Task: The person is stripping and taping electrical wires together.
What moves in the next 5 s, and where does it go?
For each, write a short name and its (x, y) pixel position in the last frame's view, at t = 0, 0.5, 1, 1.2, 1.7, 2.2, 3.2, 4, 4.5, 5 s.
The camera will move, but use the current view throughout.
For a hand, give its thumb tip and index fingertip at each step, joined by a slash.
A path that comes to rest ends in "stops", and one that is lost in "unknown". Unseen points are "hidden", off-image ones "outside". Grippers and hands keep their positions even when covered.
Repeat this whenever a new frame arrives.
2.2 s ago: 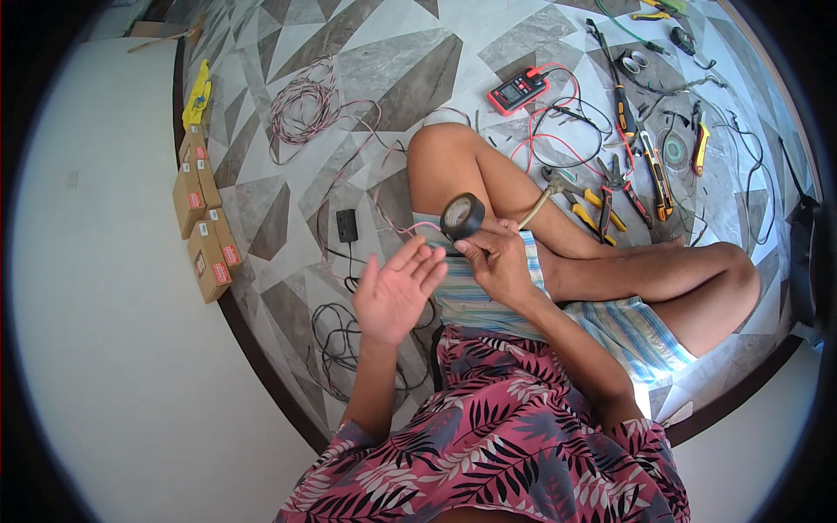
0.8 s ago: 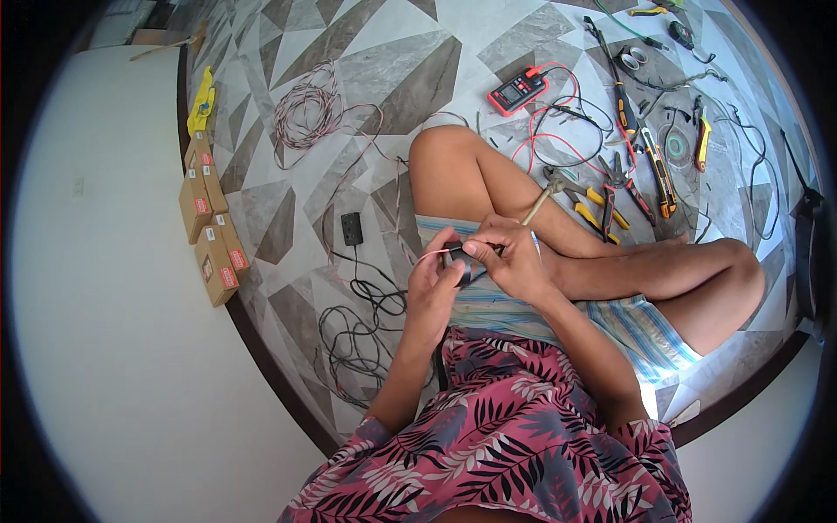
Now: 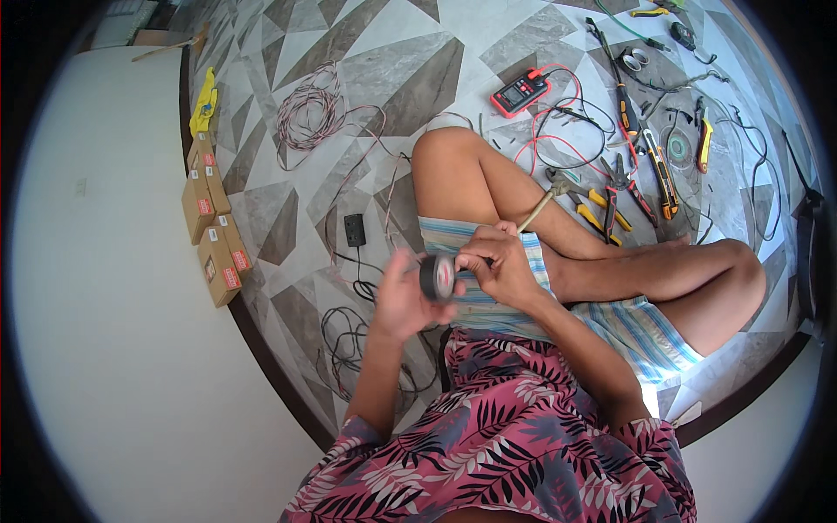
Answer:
black electrical tape roll: (438, 277) (447, 231) (462, 243) (475, 250) (481, 262) (480, 271) (492, 270) (481, 267) stops
beige plug cord spliced to thin red-white wire: (531, 216) (537, 205) (520, 220) (519, 220) (513, 219) (513, 217) (527, 224) (512, 219) stops
left hand: (427, 260)/(451, 263) (446, 248)/(432, 236) (444, 237)/(444, 229) (455, 243)/(459, 230) (458, 254)/(460, 247) (461, 252)/(466, 243) (461, 251)/(457, 236) (450, 258)/(465, 239) stops
right hand: (461, 260)/(462, 264) (469, 251)/(474, 246) (468, 268)/(478, 237) (468, 272)/(476, 258) (469, 290)/(468, 232) (466, 290)/(474, 257) (486, 256)/(477, 261) (466, 283)/(488, 281) (462, 294)/(465, 239) (462, 287)/(476, 265)

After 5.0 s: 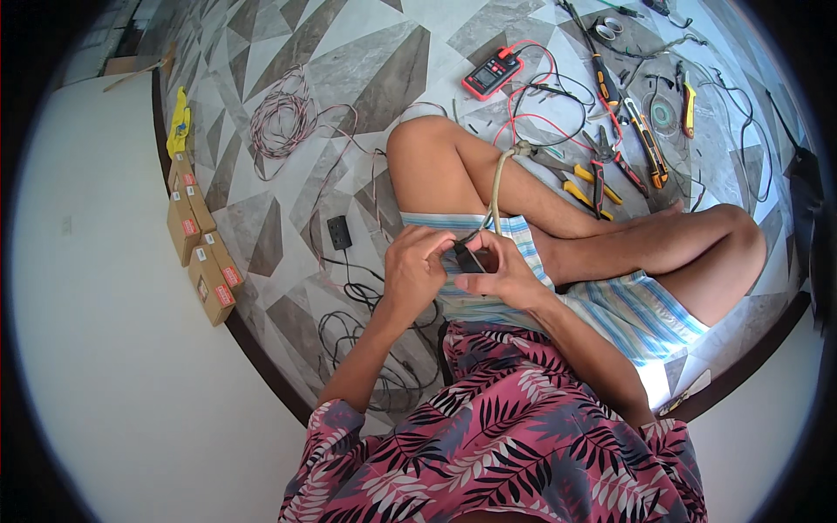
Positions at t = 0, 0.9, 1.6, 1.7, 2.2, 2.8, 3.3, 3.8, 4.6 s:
black electrical tape roll: (468, 259) (463, 245) (435, 230) (439, 235) (448, 236) (456, 255) (460, 264) (430, 226) (447, 254)
beige plug cord spliced to thin red-white wire: (494, 203) (497, 206) (501, 180) (504, 166) (486, 201) (476, 198) (472, 199) (467, 202) (459, 197)
left hand: (438, 247)/(449, 235) (448, 247)/(442, 257) (441, 260)/(442, 252) (451, 257)/(446, 258) (439, 229)/(437, 263) (440, 247)/(437, 245) (434, 250)/(435, 245) (427, 227)/(426, 250) (431, 246)/(431, 239)
right hand: (452, 281)/(464, 256) (461, 264)/(468, 254) (466, 209)/(450, 211) (451, 187)/(438, 191) (456, 265)/(464, 230) (440, 272)/(447, 234) (441, 263)/(448, 260) (462, 265)/(461, 245) (438, 268)/(445, 245)

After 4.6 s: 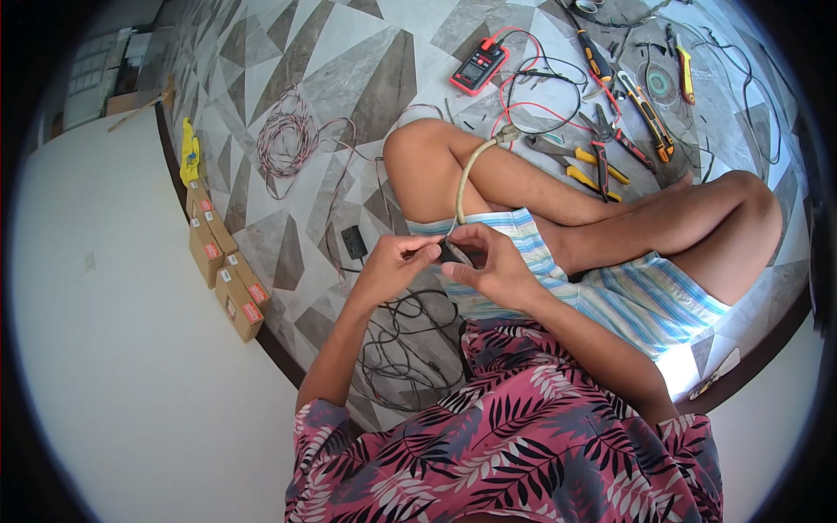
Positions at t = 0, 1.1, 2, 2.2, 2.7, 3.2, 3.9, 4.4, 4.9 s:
black electrical tape roll: (454, 255) (439, 241) (450, 249) (430, 235) (420, 228) (426, 237) (431, 234) (441, 235) (448, 228)
beige plug cord spliced to thin red-white wire: (460, 196) (451, 205) (448, 197) (450, 192) (463, 202) (464, 205) (451, 202) (449, 187) (452, 174)
left hand: (438, 248)/(438, 241) (422, 230)/(425, 256) (420, 248)/(425, 246) (430, 252)/(428, 249) (411, 231)/(423, 255) (408, 236)/(422, 253) (406, 233)/(408, 264) (417, 224)/(418, 222) (425, 215)/(430, 217)
right hand: (445, 269)/(452, 246) (453, 277)/(453, 244) (458, 277)/(448, 250) (454, 278)/(426, 230) (447, 269)/(444, 256) (435, 263)/(436, 236) (451, 233)/(440, 223) (430, 242)/(439, 233) (431, 245)/(437, 215)

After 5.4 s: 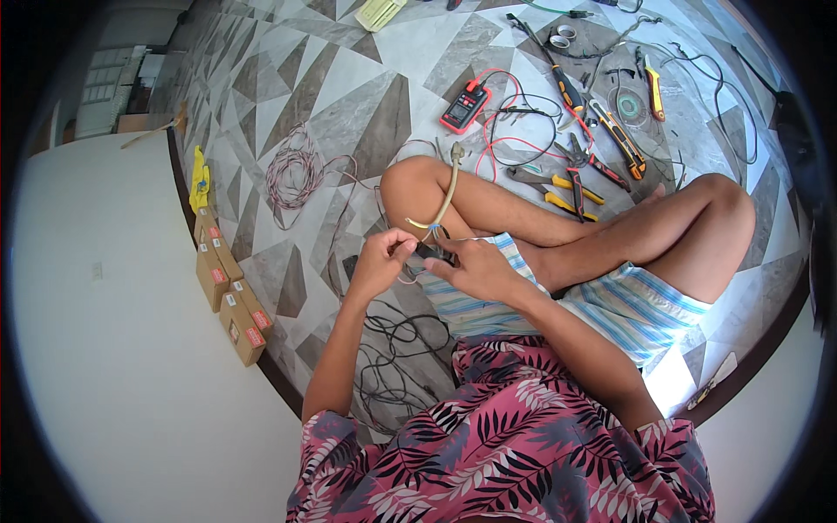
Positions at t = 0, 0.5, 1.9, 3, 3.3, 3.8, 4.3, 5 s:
black electrical tape roll: (433, 256) (424, 262) (405, 379) (752, 276) hidden hidden hidden hidden
beige plug cord spliced to thin red-white wire: (442, 212) (442, 211) (407, 206) (428, 211) (453, 205) (460, 214) (454, 227) (450, 230)
left hand: (412, 243)/(415, 245) (411, 240)/(418, 244) (389, 236)/(391, 236) (397, 231)/(404, 234) (423, 234)/(427, 233) (445, 233)/(456, 243) (439, 234)/(454, 255) (432, 238)/(434, 235)
right hand: (429, 263)/(441, 247) (414, 247)/(413, 255) (442, 366)/(405, 325) (752, 260)/(759, 269) (711, 279)/(720, 287) (470, 237)/(444, 226) (462, 236)/(447, 224) (445, 233)/(449, 236)

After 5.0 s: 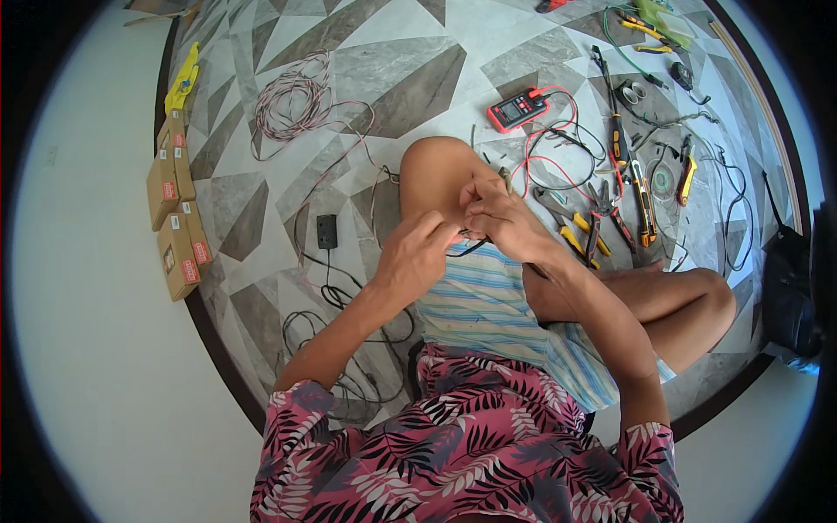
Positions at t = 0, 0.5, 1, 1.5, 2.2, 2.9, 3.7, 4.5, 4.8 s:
beige plug cord spliced to thin red-white wire: (471, 230) (493, 217) (505, 199) (511, 205) (488, 228) (498, 215) (497, 201) (496, 218) (494, 211)
left hand: (451, 232)/(452, 229) (439, 294)/(432, 242) (406, 246)/(406, 245) (416, 248)/(409, 233) (423, 246)/(421, 249) (425, 220)/(425, 212) (454, 232)/(455, 209) (435, 235)/(431, 224) (436, 233)/(436, 227)
right hand: (463, 231)/(465, 234) (493, 247)/(486, 184) (531, 197)/(527, 188) (530, 205)/(523, 190) (504, 228)/(497, 216) (496, 225)/(508, 200) (494, 211)/(495, 204) (496, 231)/(491, 208) (503, 226)/(500, 214)

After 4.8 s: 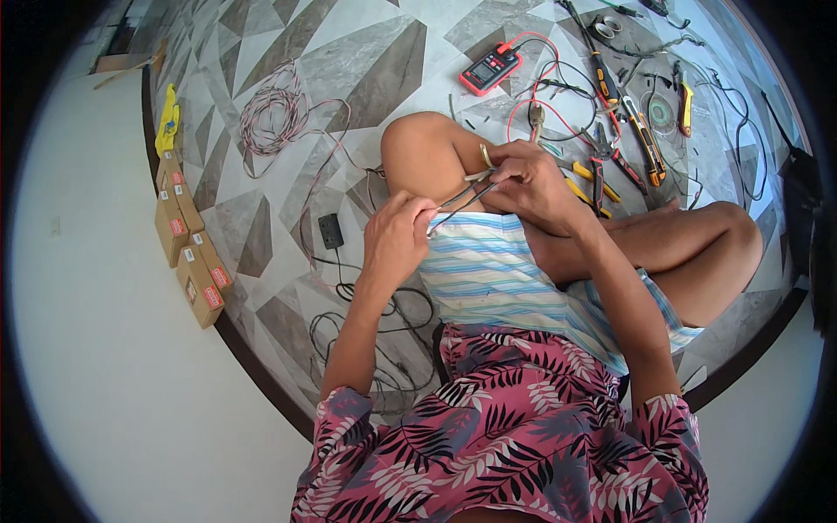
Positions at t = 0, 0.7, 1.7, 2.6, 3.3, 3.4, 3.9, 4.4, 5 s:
beige plug cord spliced to thin red-white wire: (485, 177) (483, 175) (496, 173) (477, 176) (526, 151) (528, 151) (492, 182) (493, 188) (493, 190)
left hand: (429, 211)/(429, 205) (440, 214)/(430, 220) (494, 178)/(488, 165) (464, 173)/(463, 182) (488, 198)/(489, 186) (479, 197)/(478, 181) (476, 198)/(471, 194) (473, 203)/(475, 194) (485, 194)/(481, 195)
right hand: (499, 190)/(492, 179) (497, 185)/(495, 177) (504, 179)/(499, 166) (487, 182)/(476, 172) (485, 190)/(478, 171) (485, 188)/(477, 173) (492, 191)/(487, 175) (505, 194)/(500, 178) (502, 191)/(494, 182)

